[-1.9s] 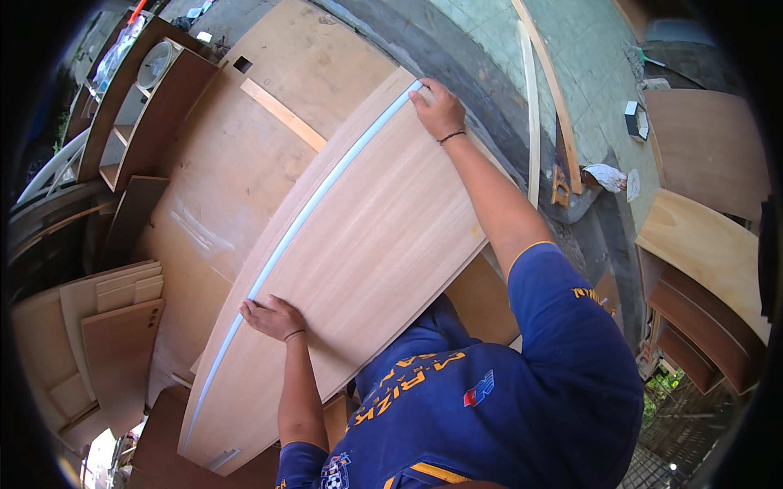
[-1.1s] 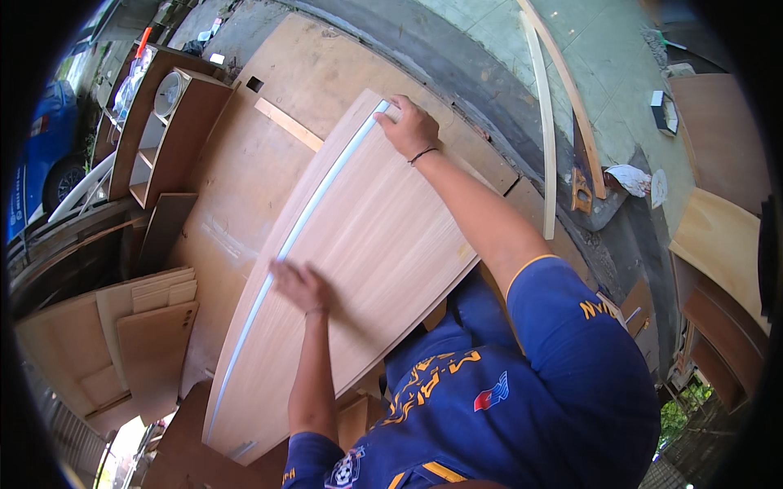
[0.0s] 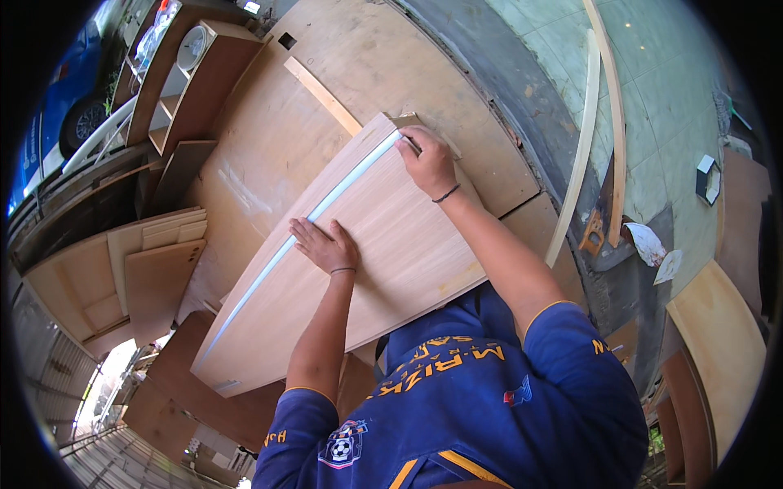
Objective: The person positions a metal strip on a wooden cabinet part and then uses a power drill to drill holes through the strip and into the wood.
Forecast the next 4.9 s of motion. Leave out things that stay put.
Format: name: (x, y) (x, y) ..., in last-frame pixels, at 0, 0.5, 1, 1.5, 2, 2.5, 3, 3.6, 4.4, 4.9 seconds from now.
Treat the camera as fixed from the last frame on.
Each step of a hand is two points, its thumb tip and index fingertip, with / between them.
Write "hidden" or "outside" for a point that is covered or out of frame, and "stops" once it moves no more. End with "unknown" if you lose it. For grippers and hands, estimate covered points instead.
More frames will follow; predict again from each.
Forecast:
long white flexible plastic strip: (274, 262) (274, 260) (276, 257) (276, 257) (275, 259) (275, 260) (274, 260) (276, 258) (277, 257) (264, 276)
right hand: (398, 143)/(404, 134) (400, 133)/(404, 132) (404, 128)/(406, 128) (407, 134)/(409, 125) (402, 136)/(407, 129) (400, 133)/(407, 126) (403, 132)/(409, 127) (406, 129)/(413, 126) (410, 130)/(416, 125) (416, 128)/(420, 126)

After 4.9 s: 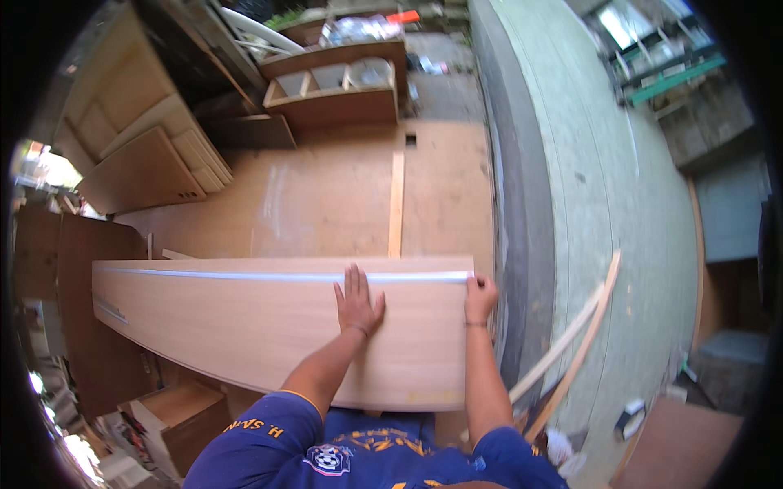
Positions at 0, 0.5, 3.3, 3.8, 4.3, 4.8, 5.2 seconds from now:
long white flexible plastic strip: (272, 276) (267, 272) hidden hidden hidden (143, 423) (170, 411)
left hand: (382, 295)/(360, 270) (391, 281)/(369, 257) unknown
right hand: (472, 276)/(473, 277) (475, 262)/(480, 263) (385, 248)/(389, 234) (387, 270)/(389, 250) (208, 413)/(189, 385) (122, 348)/(126, 346) (494, 285)/(436, 301)

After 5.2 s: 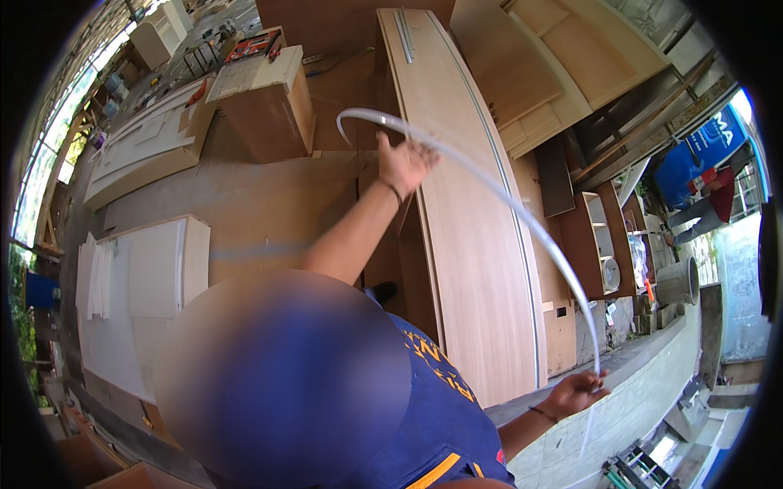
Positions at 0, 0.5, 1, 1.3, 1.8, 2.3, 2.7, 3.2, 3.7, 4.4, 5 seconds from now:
long white flexible plastic strip: (471, 167) (353, 161) (277, 239) (238, 234) (232, 196) (228, 135) (233, 61) (245, 59) (248, 75) (245, 81) (245, 81)
left hand: (378, 133)/(423, 136) (253, 99)/(261, 100) (233, 258)/(237, 262) (227, 285)/(233, 288) (234, 288)/(249, 292) (245, 164)/(245, 171) (239, 91)/(235, 96) (243, 86)/(240, 89) (248, 100)/(241, 102) (295, 7)/(287, 2) outside
right hand: (607, 393)/(605, 375) (587, 364)/(583, 349) (445, 172)/(454, 159) (340, 139)/(346, 137) (255, 130)/(263, 134) (271, 79)/(272, 88) (362, 129)/(362, 134) (378, 114)/(381, 120) (394, 116)/(399, 121) (391, 35)/(391, 38) (378, 27)/(379, 29)

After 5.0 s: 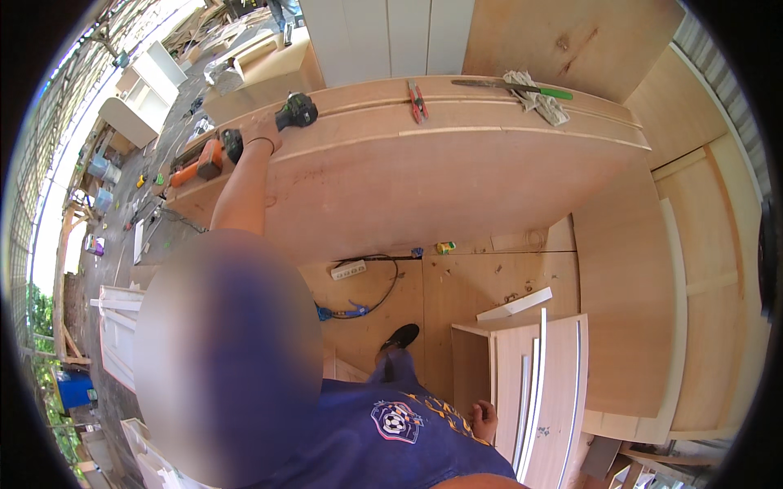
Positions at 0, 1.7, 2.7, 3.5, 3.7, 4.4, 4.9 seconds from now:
black and green cordless drill: (267, 127) outside outside outside outside outside outside
left hand: (274, 131)/(269, 120) (528, 418)/(536, 418) (543, 426)/(542, 425) outside outside outside outside
right hand: (477, 406)/(478, 404) outside outside outside outside outside outside

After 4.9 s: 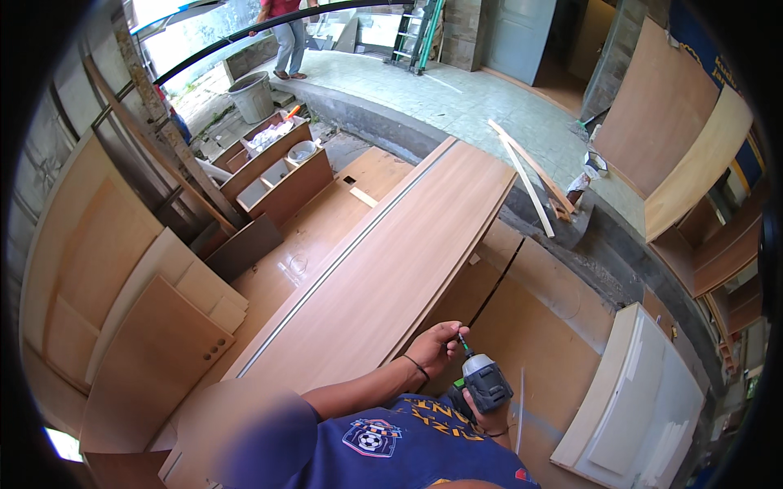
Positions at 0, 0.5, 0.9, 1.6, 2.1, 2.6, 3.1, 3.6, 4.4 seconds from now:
long aluminium channel strip: (306, 297) (306, 297) (306, 297) (389, 209) (410, 189) (417, 181) (415, 183) (415, 179) (410, 185)
black and green cordless drill: (480, 388) (553, 293) (559, 250) (515, 168) (489, 167) stops
small metal screw: (460, 334) (539, 245) (551, 197) (502, 128) (473, 132) stops
left hand: (457, 326)/(459, 326) (527, 245)/(527, 245) (539, 207)/(542, 209) (431, 177)/(426, 177) stops
right hand: (464, 393)/(470, 384) (539, 300)/(542, 293) (548, 258)/(550, 250) (508, 173)/(508, 171) (485, 178)/(483, 166) (489, 179)/(478, 167) (497, 179)/(482, 165) (456, 157)/(453, 155) (456, 159)/(455, 157)

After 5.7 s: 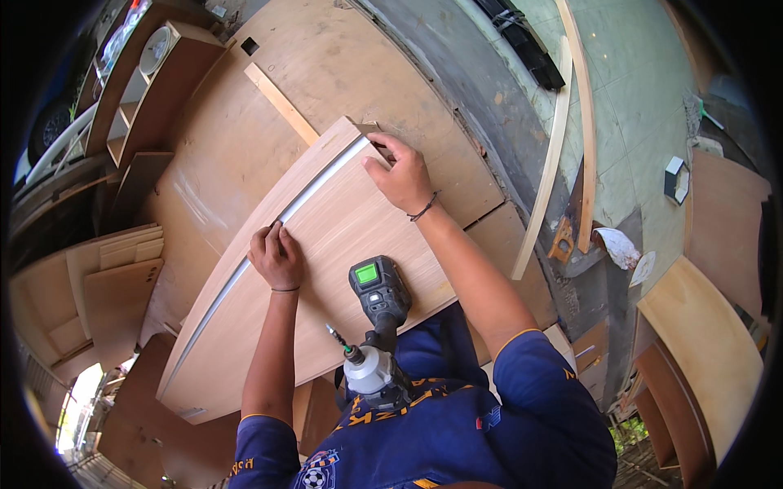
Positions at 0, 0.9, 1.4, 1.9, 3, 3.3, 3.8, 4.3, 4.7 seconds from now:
long aluminium channel strip: (250, 258) (250, 266) (249, 265) (247, 265) (233, 280) (228, 286) (223, 293) (222, 297) (216, 307)
black and green cordless drill: (380, 336) (380, 336) (380, 336) (380, 336) (380, 336) (380, 336) (387, 336) (366, 305) (349, 225)
small metal screw: (329, 328) (329, 328) (329, 328) (329, 328) (329, 328) (329, 328) (329, 328) (243, 259) (270, 226)
left hand: (283, 230)/(279, 222) (275, 233)/(273, 226) (277, 233)/(274, 226) (278, 231)/(275, 225) (287, 227)/(284, 221) (291, 222)/(287, 216) (299, 219)/(295, 214) (300, 219)/(296, 214) (305, 216)/(299, 211)
right hand: (368, 159)/(373, 139) (373, 159)/(370, 141) (374, 156)/(369, 139) (376, 155)/(373, 146) (378, 149)/(376, 136) (383, 144)/(381, 129) (397, 333)/(403, 292) (391, 285)/(386, 263) (372, 211)/(370, 193)

